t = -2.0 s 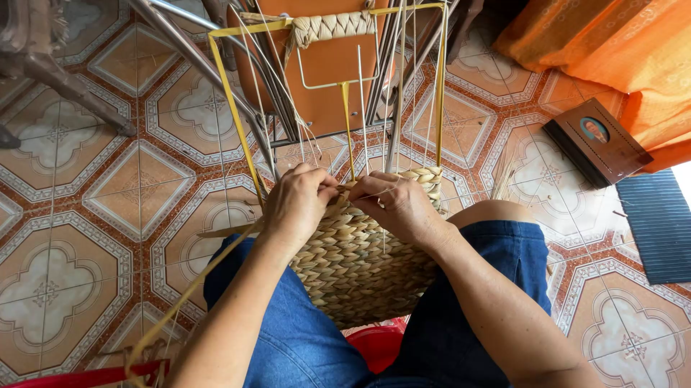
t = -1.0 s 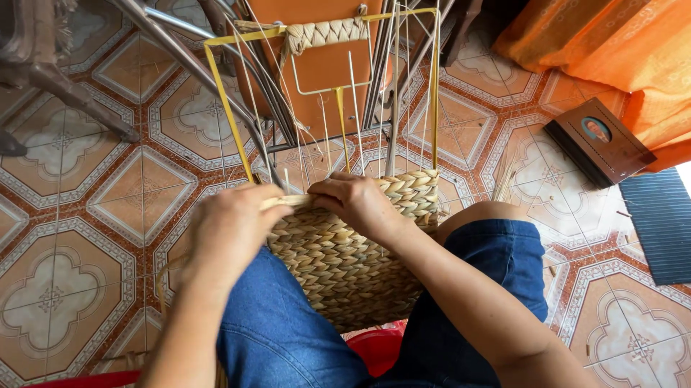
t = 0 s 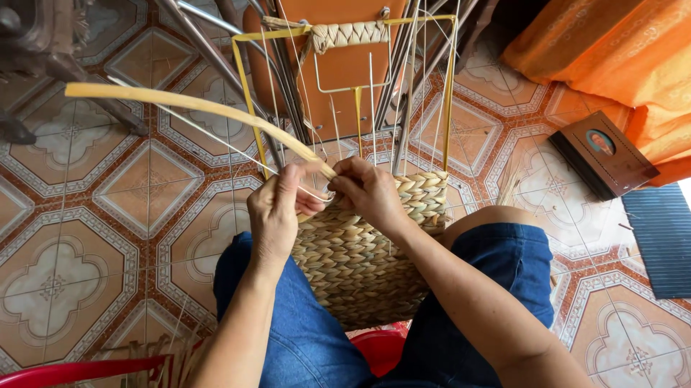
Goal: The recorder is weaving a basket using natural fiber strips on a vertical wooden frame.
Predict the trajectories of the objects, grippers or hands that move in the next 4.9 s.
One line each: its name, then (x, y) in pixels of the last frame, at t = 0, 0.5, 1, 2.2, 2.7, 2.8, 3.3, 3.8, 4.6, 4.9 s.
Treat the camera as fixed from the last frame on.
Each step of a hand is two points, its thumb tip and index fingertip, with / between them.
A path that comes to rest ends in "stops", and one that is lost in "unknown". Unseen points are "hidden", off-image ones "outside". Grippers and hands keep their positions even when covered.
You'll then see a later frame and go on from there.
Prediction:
long tan fiber strip: (215, 238) (229, 228) (227, 241) (75, 202) (286, 206) (191, 260) (166, 261) (182, 259) (206, 275) (202, 277)
short tan fiber strip: (211, 107) (306, 204) (300, 205) (252, 248) (220, 280) (220, 281) (266, 207) (251, 149) (204, 225) (214, 238)
left hand: (292, 169)/(316, 171) (307, 211)/(291, 201) (300, 206)/(295, 194) (214, 206)/(235, 172) (280, 210)/(274, 205) (310, 224)/(296, 203) (279, 216)/(264, 199) (296, 185)/(299, 185) (300, 222)/(281, 212) (289, 213)/(281, 205)
right hand: (337, 180)/(336, 176) (328, 184)/(331, 182) (318, 205)/(315, 190) (312, 191)/(315, 191) (316, 191)/(319, 186) (317, 188)/(321, 183) (298, 206)/(300, 199) (309, 191)/(310, 182) (301, 194)/(308, 188) (302, 194)/(303, 184)

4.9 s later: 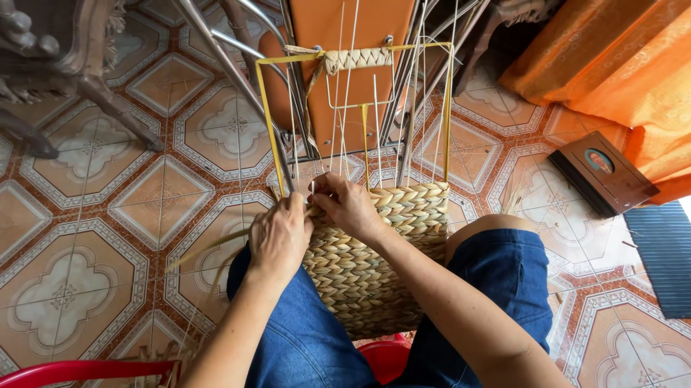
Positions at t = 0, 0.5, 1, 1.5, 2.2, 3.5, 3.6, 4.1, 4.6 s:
long tan fiber strip: (219, 272) (177, 241) (126, 205) (257, 186) (133, 283) (276, 224) (278, 223) (281, 219) hidden
short tan fiber strip: (232, 236) (211, 217) (213, 210) (215, 231) (221, 266) hidden hidden (212, 203) (227, 192)
left hand: (302, 216)/(294, 207) (294, 212)/(287, 203) (290, 203)/(289, 194) (282, 187)/(290, 191) (275, 196)/(250, 175) (267, 173)/(276, 165) (273, 175)/(285, 167) (243, 203)/(259, 208) (273, 229)/(280, 219)
right hand: (315, 197)/(316, 187) (304, 212)/(294, 200) (310, 191)/(311, 184) (306, 194)/(305, 190) (301, 197)/(293, 190) (285, 186)/(292, 183) (285, 188)/(290, 183) (281, 186)/(274, 178) (258, 215)/(259, 207)

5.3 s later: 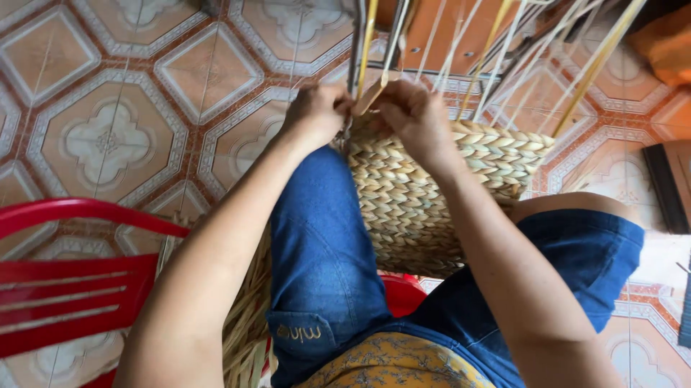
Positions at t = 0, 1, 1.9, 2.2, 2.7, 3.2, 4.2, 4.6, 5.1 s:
long tan fiber strip: hidden (294, 69) (404, 273) (412, 263) (416, 243) (420, 248) (545, 154) (534, 178) (534, 177)
short tan fiber strip: (373, 93) (420, 69) (420, 126) (385, 81) (411, 118) (436, 130) (419, 120) (415, 130) (411, 126)
left hand: (347, 106)/(348, 105) (343, 108)/(350, 119) (372, 118)/(372, 114) (365, 113)/(365, 108) (389, 115)/(399, 98) (376, 99)/(380, 99) (394, 117)/(403, 107) (390, 107)/(400, 98) (174, 159)/(175, 148)
right hand: (380, 105)/(371, 99) (411, 100)/(414, 76) (399, 172)/(389, 163) (384, 116)/(384, 111) (415, 120)/(427, 103) (408, 156)/(382, 139) (433, 121)/(443, 104) (430, 138)/(441, 132) (425, 139)/(417, 120)

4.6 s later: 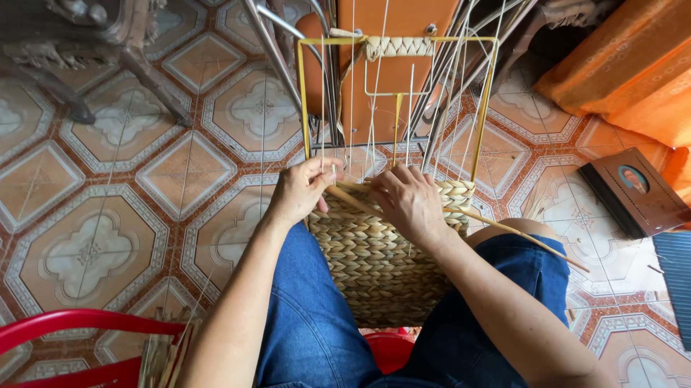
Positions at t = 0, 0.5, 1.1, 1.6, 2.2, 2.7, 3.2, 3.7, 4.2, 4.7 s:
thin white fiber strand: hidden hidden hidden (120, 208) (284, 120) (344, 88) (361, 95) (349, 104) (349, 114) (375, 107)
left hand: (333, 174)/(340, 165) (148, 252)/(149, 242) (195, 302)/(192, 293) (115, 180)/(122, 165) (210, 55)/(247, 67) (351, 77)/(357, 75) (288, 243)/(285, 209) (86, 292)/(111, 296) unknown
right hand: (372, 193)/(381, 186) (367, 195)/(355, 181) (378, 191)/(362, 182) (378, 192)/(363, 184) (379, 194)/(367, 182) stops

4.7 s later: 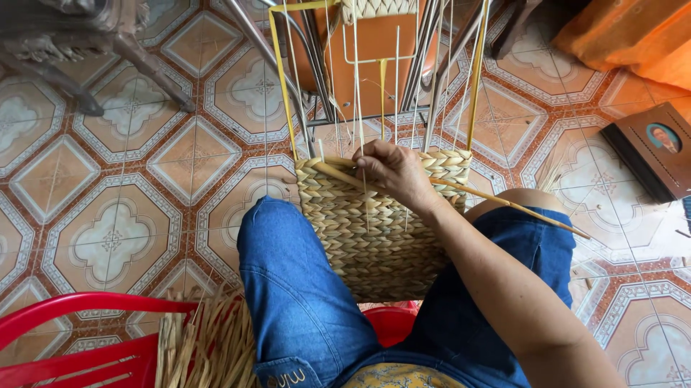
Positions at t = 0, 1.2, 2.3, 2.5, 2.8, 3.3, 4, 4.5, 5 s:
long tan fiber strip: (462, 188) (436, 163) (436, 163) (436, 163) (438, 157) (445, 143) (449, 188) (378, 173) (411, 94)
short tan fiber strip: (342, 162) (347, 154) (347, 154) (347, 154) (333, 151) (347, 121) (352, 145) (358, 153) (353, 159)
thin white fiber strand: (356, 75) (285, 41) (286, 56) (274, 48) (280, 49) (274, 30) (322, 37) (325, 30) (343, 27)
right hand: (361, 160)/(357, 161) (318, 97)/(315, 93) (319, 104)/(319, 106) (316, 110)/(318, 107) (341, 172)/(351, 165) (342, 146)/(341, 136) (362, 151)/(372, 140) (370, 162)/(391, 159) (357, 152)/(352, 141)

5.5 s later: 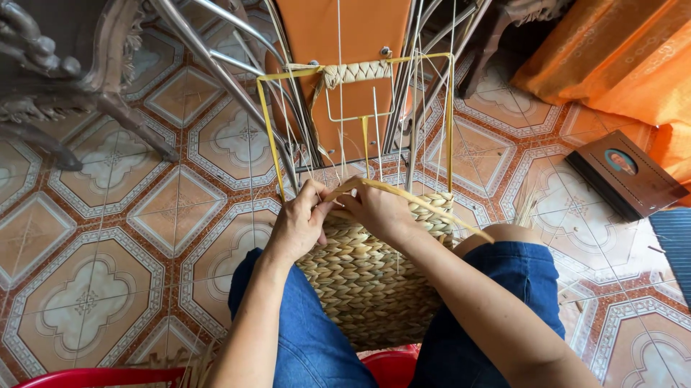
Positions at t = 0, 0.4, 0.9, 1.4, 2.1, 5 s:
long tan fiber strip: (410, 197) (425, 167) (374, 205) (423, 203) (449, 240) (390, 227)
short tan fiber strip: (341, 214) (345, 217) (358, 218) (360, 213) (353, 188) (368, 198)
thin white fiber strand: (341, 108) (341, 108) (326, 114) (344, 109) (273, 124) (330, 112)
left hand: (330, 203)/(326, 198) (330, 199)/(328, 195) (339, 198)/(344, 200) (343, 192)/(335, 184) (347, 198)/(347, 195) unknown
right hand: (336, 198)/(348, 188) (365, 194)/(356, 198) (379, 208)/(390, 201) (374, 221)/(382, 211) (357, 202)/(360, 194) (386, 197)/(390, 193)

